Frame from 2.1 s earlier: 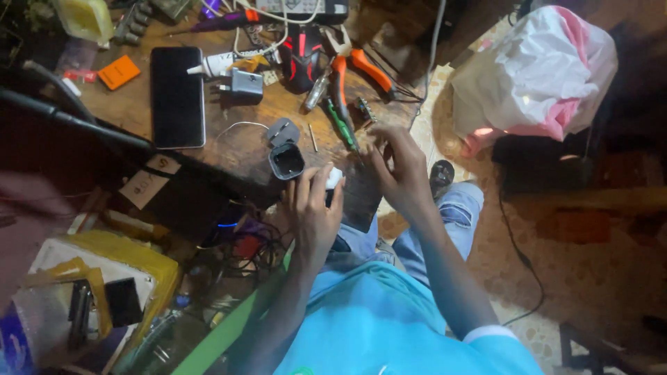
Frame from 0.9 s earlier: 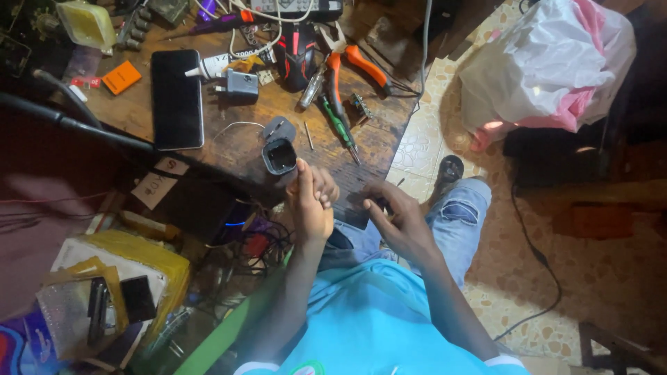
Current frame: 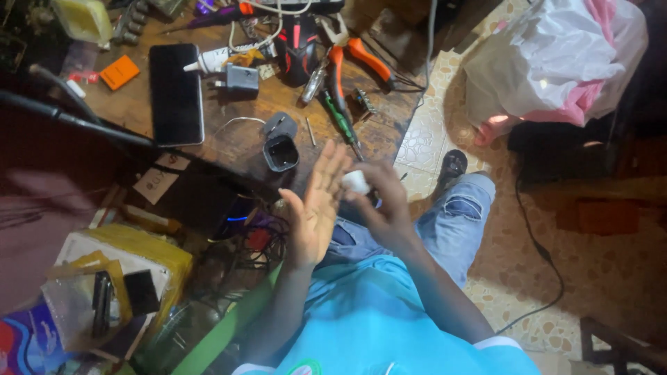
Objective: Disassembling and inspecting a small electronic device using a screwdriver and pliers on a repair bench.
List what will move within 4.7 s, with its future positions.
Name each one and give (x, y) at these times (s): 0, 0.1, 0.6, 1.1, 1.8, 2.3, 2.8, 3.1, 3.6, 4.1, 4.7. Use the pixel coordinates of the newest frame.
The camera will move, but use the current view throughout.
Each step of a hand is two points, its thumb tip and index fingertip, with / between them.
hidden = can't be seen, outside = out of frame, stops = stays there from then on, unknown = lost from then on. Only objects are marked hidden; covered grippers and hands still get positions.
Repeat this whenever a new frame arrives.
small white plastic piece: (355, 182) (377, 173) (340, 177) (333, 169) (345, 168) (345, 168) (345, 168) (339, 170) (334, 173) (328, 173) (328, 179)
green-handled screwdriver: (341, 122) (341, 122) (341, 122) (341, 122) (341, 122) (341, 122) (341, 122) (337, 112) (331, 137) (377, 193) hidden
left hand: (275, 198)/(334, 144) (267, 223)/(325, 191) unknown
right hand: (346, 194)/(348, 168) (366, 183)/(366, 164) (336, 192)/(337, 167) (335, 183)/(336, 159) (393, 203)/(384, 179) (392, 178)/(388, 168) (368, 154)/(362, 134) (345, 141)/(352, 124) (349, 149)/(357, 139) (384, 209)/(383, 200) (389, 125)/(372, 163)

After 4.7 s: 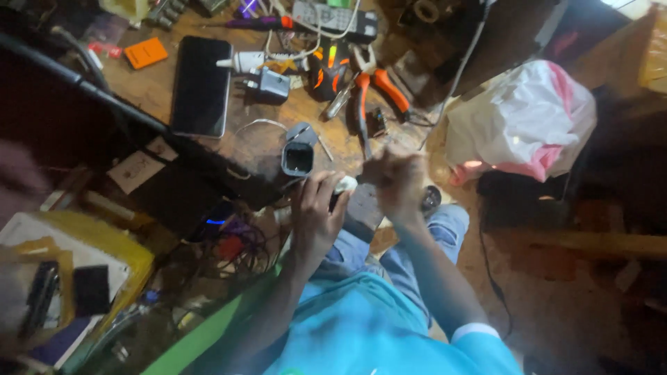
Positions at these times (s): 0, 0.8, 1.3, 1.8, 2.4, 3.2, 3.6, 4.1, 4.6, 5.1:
right hand: (420, 142)/(394, 175) (386, 155)/(395, 173) (367, 156)/(361, 173) (382, 140)/(365, 178) (390, 136)/(367, 174) (397, 159)/(380, 186) (401, 157)/(371, 184) (426, 154)/(387, 183) (414, 151)/(386, 183) (357, 149)/(346, 180)

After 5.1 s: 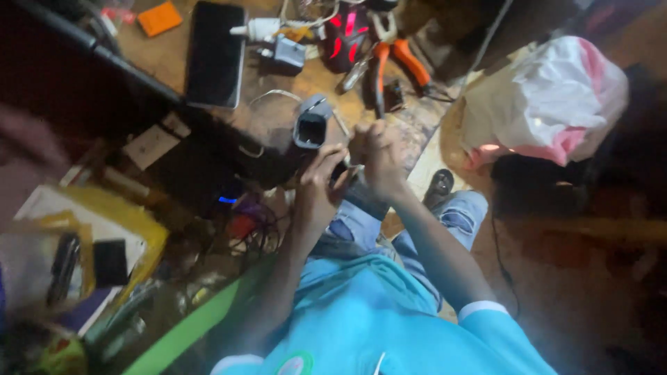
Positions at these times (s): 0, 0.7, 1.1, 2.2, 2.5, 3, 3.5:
small white plastic piece: (347, 161) (355, 164) (354, 163) (357, 160) (360, 155) (354, 157) (362, 153)
right hand: (374, 123)/(361, 156) (373, 122)/(383, 150) (369, 122)/(362, 157) (379, 121)/(379, 155) (424, 112)/(399, 150) (372, 126)/(367, 154) (428, 129)/(411, 150)

